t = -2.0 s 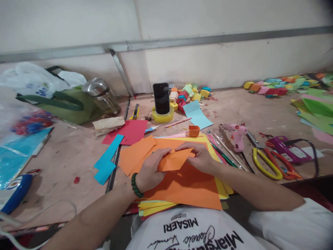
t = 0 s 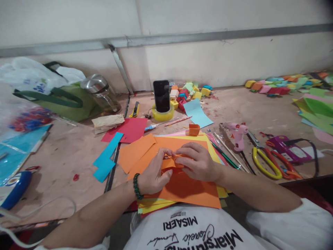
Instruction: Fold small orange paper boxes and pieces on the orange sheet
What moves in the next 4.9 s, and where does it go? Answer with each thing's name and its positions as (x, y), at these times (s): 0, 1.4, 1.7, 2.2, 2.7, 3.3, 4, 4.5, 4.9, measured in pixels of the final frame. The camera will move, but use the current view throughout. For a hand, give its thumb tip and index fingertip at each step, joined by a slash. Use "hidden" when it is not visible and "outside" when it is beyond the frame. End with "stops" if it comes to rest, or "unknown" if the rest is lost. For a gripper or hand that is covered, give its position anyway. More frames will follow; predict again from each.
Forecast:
small orange folded paper: (171, 163) (175, 159) (174, 157) (172, 161) (175, 161) (170, 162) (173, 162) stops
left hand: (172, 169)/(174, 157) (174, 157)/(175, 153) (172, 155)/(174, 158) (179, 168)/(175, 159) (173, 167)/(177, 159) (174, 167)/(176, 155) (168, 162)/(173, 160) (174, 161)/(169, 161) (175, 161)/(170, 161)
right hand: (181, 161)/(177, 164) (179, 155)/(176, 157) (179, 154)/(176, 157) (180, 155)/(177, 158) (180, 156)/(176, 154) (183, 155)/(173, 156) (179, 158)/(170, 153) (177, 150)/(176, 143) (178, 159)/(173, 151)

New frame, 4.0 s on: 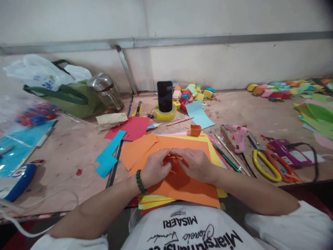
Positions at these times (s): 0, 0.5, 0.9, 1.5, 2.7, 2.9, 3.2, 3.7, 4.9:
small orange folded paper: (174, 160) (174, 160) (176, 159) (178, 159) (174, 158) (175, 157) (174, 152) (176, 155) (177, 158)
left hand: (170, 161)/(174, 159) (176, 160)/(171, 159) (176, 160)/(172, 160) (172, 158)/(172, 160) (167, 155)/(171, 158) (167, 156)/(171, 158) (174, 157)/(173, 140) (173, 155)/(175, 155) (173, 155)/(174, 158)
right hand: (181, 157)/(172, 151) (178, 149)/(178, 142) (179, 158)/(175, 150) (184, 153)/(177, 145) (175, 156)/(180, 155) (177, 158)/(176, 154) (180, 158)/(175, 161) (180, 157)/(177, 160) (178, 156)/(179, 160)

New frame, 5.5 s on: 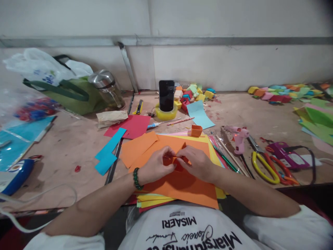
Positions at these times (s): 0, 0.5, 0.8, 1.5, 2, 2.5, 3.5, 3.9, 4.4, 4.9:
small orange folded paper: (176, 160) (175, 160) (176, 160) (176, 160) (174, 160) (172, 161) (173, 156) (177, 161) (177, 166) (180, 168)
left hand: (177, 164)/(175, 159) (173, 163)/(176, 160) (171, 159)/(176, 159) (170, 160)/(174, 160) (178, 164)/(181, 156) (174, 162)/(180, 158) (174, 153)/(169, 159) (176, 159)/(166, 164) (179, 163)/(174, 161) (180, 162)/(178, 163)
right hand: (180, 157)/(177, 159) (181, 158)/(173, 155) (179, 157)/(173, 151) (180, 156)/(173, 148) (182, 159)/(173, 156) (181, 157)/(173, 155) (182, 145)/(176, 138) (182, 156)/(175, 140) (183, 156)/(178, 160) (182, 161)/(179, 163)

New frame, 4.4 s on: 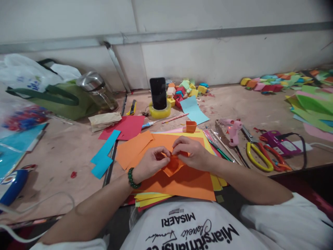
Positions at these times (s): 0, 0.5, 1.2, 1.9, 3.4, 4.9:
small orange folded paper: (173, 163) (176, 165) (177, 166) (174, 161) (170, 165) (173, 153)
left hand: (174, 160)/(169, 159) (175, 159)/(173, 160) (177, 162)/(174, 163) (173, 156)/(172, 160) (174, 154)/(168, 157) (169, 154)/(165, 156)
right hand: (178, 153)/(173, 157) (177, 158)/(174, 160) (177, 154)/(175, 160) (178, 155)/(182, 155) (172, 156)/(172, 159) (172, 152)/(176, 151)

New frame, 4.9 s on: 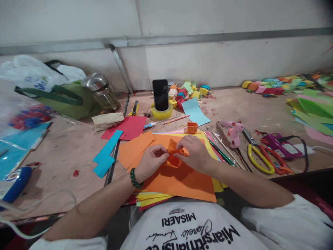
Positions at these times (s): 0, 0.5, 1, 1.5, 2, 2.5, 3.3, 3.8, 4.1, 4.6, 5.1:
small orange folded paper: (174, 153) (175, 154) (173, 157) (174, 156) (171, 158) (170, 158) (171, 153) (171, 152) (168, 150) (169, 151) (165, 153)
left hand: (170, 155)/(166, 156) (173, 157)/(169, 155) (173, 158)/(173, 155) (174, 161)/(176, 154) (169, 159)/(174, 155) (172, 162)/(176, 148) (165, 153)/(169, 158) (167, 151)/(168, 157) (165, 148)/(166, 153) (164, 150)/(165, 156) (162, 149)/(163, 155)
right hand: (173, 152)/(178, 151) (174, 152)/(178, 155) (176, 155)/(174, 138) (178, 152)/(174, 151) (182, 154)/(172, 155) (179, 156)/(169, 156) (172, 157)/(171, 138) (177, 151)/(176, 150) (172, 152)/(174, 142) (174, 149)/(172, 148) (171, 157)/(168, 154)

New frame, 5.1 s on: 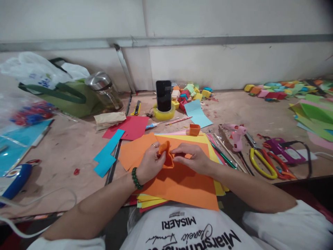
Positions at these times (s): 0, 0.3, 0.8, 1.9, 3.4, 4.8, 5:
small orange folded paper: (167, 154) (168, 154) (169, 156) (169, 160) (173, 164) (180, 152) (176, 153)
left hand: (165, 150)/(166, 156) (164, 152)/(165, 158) (166, 156)/(167, 160) (169, 158)/(170, 165) (170, 161)/(168, 166) (178, 159)/(171, 153) (177, 162)/(170, 153)
right hand: (174, 158)/(171, 155) (173, 162)/(169, 155) (174, 163)/(171, 161) (174, 156)/(174, 157) (177, 162)/(175, 161) (180, 151)/(177, 151) (181, 150)/(179, 152)

